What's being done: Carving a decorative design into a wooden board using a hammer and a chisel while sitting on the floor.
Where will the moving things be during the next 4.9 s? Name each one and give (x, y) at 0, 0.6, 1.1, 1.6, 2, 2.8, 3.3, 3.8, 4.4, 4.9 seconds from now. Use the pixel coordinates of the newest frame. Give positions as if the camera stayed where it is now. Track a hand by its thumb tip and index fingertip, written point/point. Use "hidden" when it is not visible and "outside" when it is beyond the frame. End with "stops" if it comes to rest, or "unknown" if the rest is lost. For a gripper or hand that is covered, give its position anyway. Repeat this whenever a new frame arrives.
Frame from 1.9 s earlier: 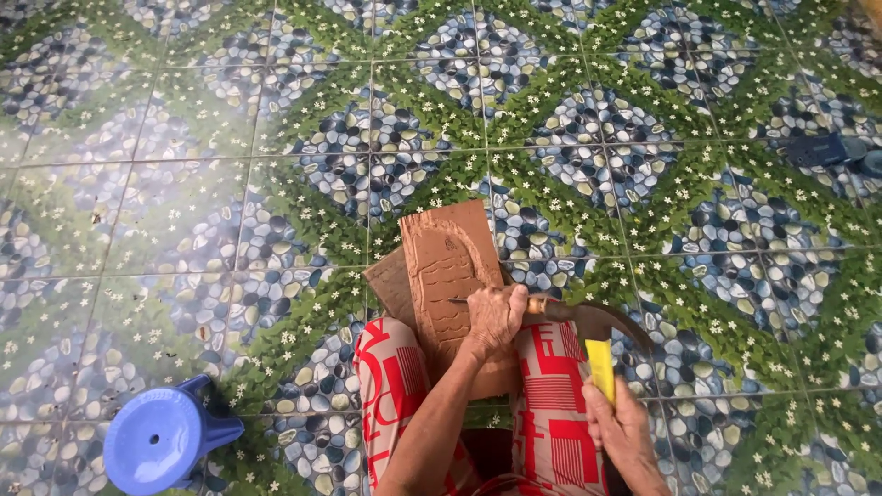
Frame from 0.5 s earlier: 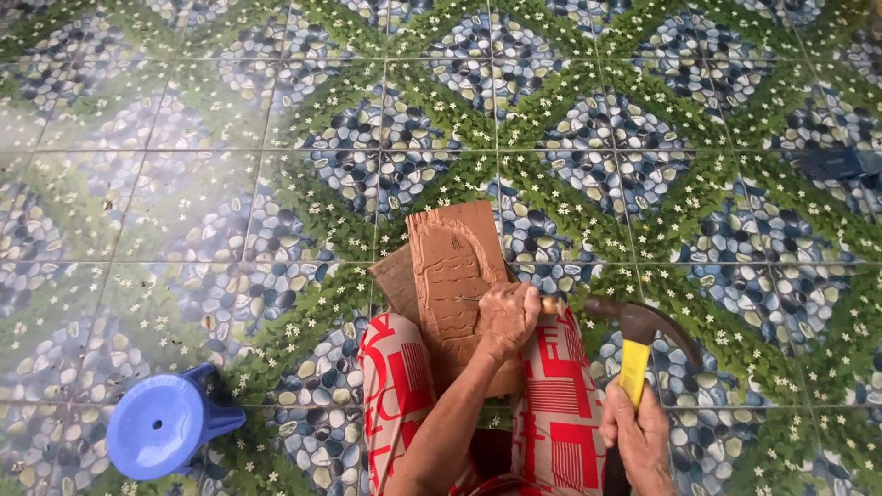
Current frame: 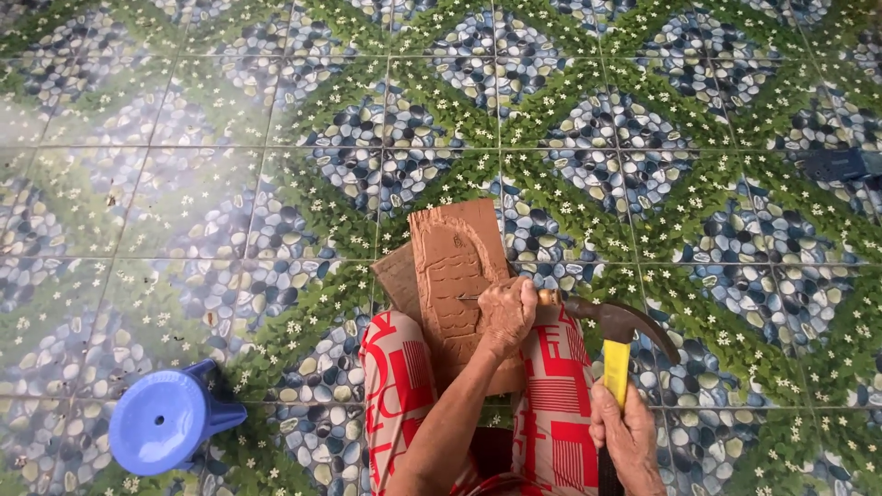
claw hammer with yellow and black handle: (616, 366) (601, 353) (615, 351) (627, 352) (620, 356) (634, 358) (596, 350) (611, 350) (623, 355) (624, 355)
right hand: (599, 389)/(592, 386) (588, 375)/(583, 375) (602, 373)/(595, 376) (606, 372)/(601, 375) (600, 377)/(595, 377) (605, 377)/(600, 375) (588, 371)/(584, 373) (595, 370)/(588, 371) stops

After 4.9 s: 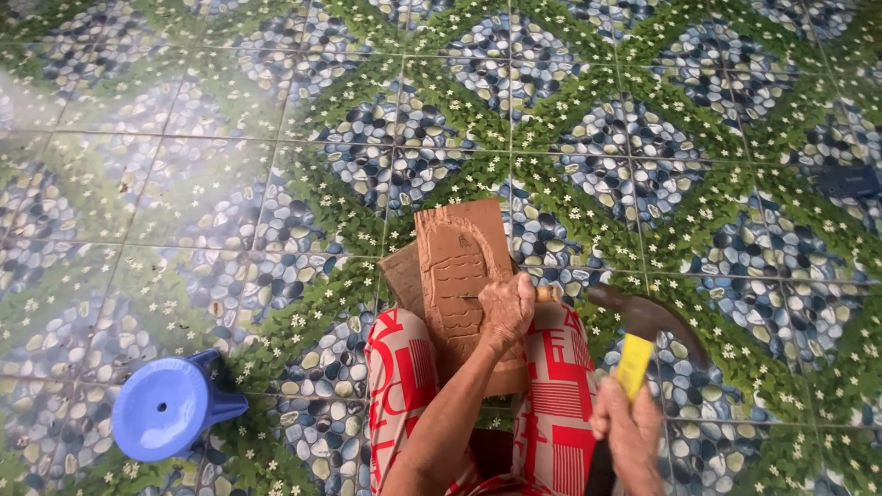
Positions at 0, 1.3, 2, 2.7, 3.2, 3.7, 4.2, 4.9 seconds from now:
claw hammer with yellow and black handle: (634, 364) (657, 363) (619, 353) (620, 359) (619, 359) (618, 360) (600, 363) (623, 361)
left hand: (522, 278)/(520, 298) (519, 277)/(518, 301) (523, 274)/(517, 297) (519, 282)/(518, 299) (520, 282)/(519, 298) (518, 279)/(516, 301) (521, 285)/(521, 303) (531, 295)/(526, 313)
right hand: (605, 382)/(601, 380) (621, 379)/(620, 384) (603, 376)/(598, 379) (601, 381)/(596, 381) (601, 383)/(595, 380) (600, 383)/(596, 381) (590, 389)/(581, 387) (604, 384)/(599, 384)

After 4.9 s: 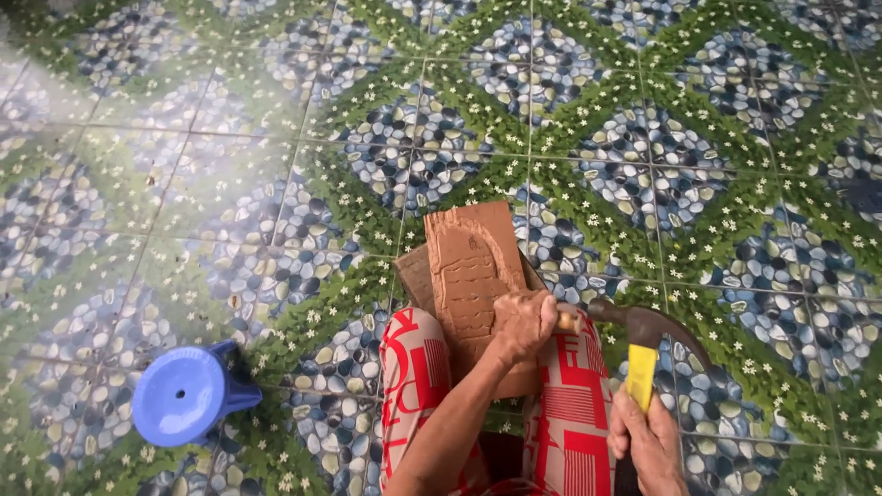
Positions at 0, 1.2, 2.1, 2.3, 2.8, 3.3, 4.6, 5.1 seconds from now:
claw hammer with yellow and black handle: (641, 372) (646, 360) (611, 361) (639, 359) (635, 364) (629, 361) (632, 359) (593, 345)
wooden-handled chisel: (533, 317) (517, 299) (515, 298) (519, 302) (520, 299) (516, 298) (484, 336) (476, 361)
left hand: (548, 301)/(542, 319) (526, 276)/(525, 301) (527, 279)/(530, 300) (533, 283)/(534, 304) (532, 282)/(533, 303) (527, 283)/(529, 296) (485, 341)/(488, 298) (475, 348)/(482, 328)
right hand: (620, 395)/(614, 394) (622, 381)/(614, 385) (610, 380)/(600, 386) (621, 383)/(616, 391) (617, 383)/(615, 394) (610, 383)/(602, 393) (610, 380)/(608, 381) (575, 364)/(574, 367)

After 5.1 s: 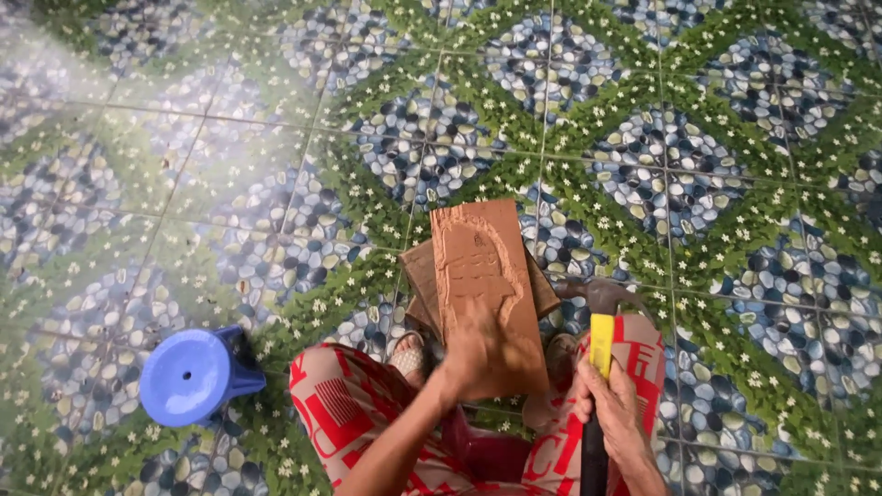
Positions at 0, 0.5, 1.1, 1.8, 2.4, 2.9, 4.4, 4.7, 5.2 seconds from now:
claw hammer with yellow and black handle: (601, 344) (594, 323) (566, 255) (615, 244) (741, 256) (756, 270) (693, 259) (659, 248) (584, 238)
wooden-handled chisel: (482, 355) (480, 375) (435, 372) (431, 372) (480, 383) (509, 394) (538, 396) (525, 393) (483, 362)
carved reddish wooden board: (488, 298) (488, 298) (489, 291) (515, 299) (597, 313) (616, 326) (582, 326) (565, 326) (513, 302)
left hand: (482, 342)/(490, 323) (479, 383)/(485, 385) (458, 381)/(440, 372) (451, 385)/(444, 374) (508, 397)/(495, 394) (524, 382)/(541, 345) (543, 395)/(569, 343) (529, 390)/(553, 339) (494, 353)/(503, 308)
right hand: (582, 362)/(581, 365) (570, 338)/(573, 344) (543, 264)/(548, 254) (578, 254)/(595, 251) (684, 264)/(709, 262) (696, 280)/(723, 276) (655, 267)/(672, 261) (622, 256)/(638, 252) (559, 235)/(569, 239)

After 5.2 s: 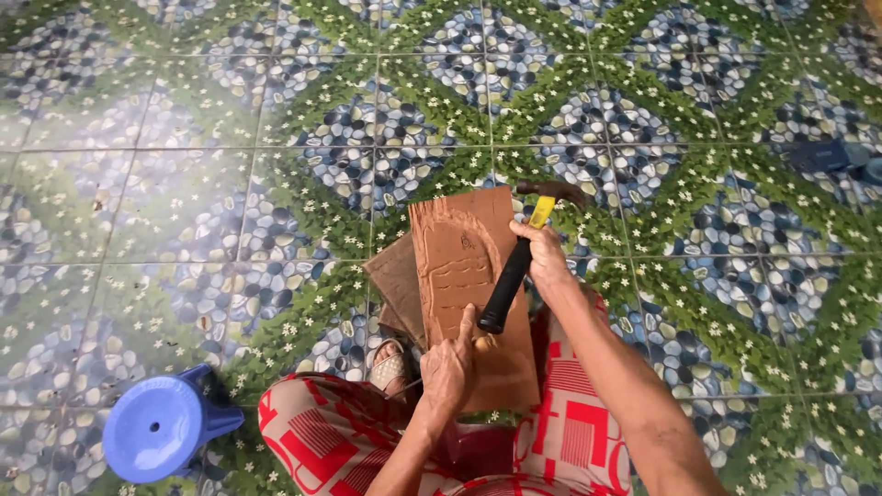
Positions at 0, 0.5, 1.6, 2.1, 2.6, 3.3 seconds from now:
claw hammer with yellow and black handle: (536, 223) (523, 232) (529, 248) (504, 323) (518, 331) (553, 317)
wooden-handled chisel: (455, 361) (445, 345) (440, 340) (414, 274) (407, 273) (438, 256)
left hand: (464, 350)/(467, 305) (461, 339)/(461, 304) (462, 342)/(454, 297) (434, 273)/(437, 264) (427, 271)/(425, 268) (465, 255)/(467, 248)
right hand: (512, 224)/(523, 227) (503, 229)/(509, 231) (513, 262)/(520, 270) (498, 345)/(503, 325) (512, 353)/(515, 333) (545, 333)/(538, 329)

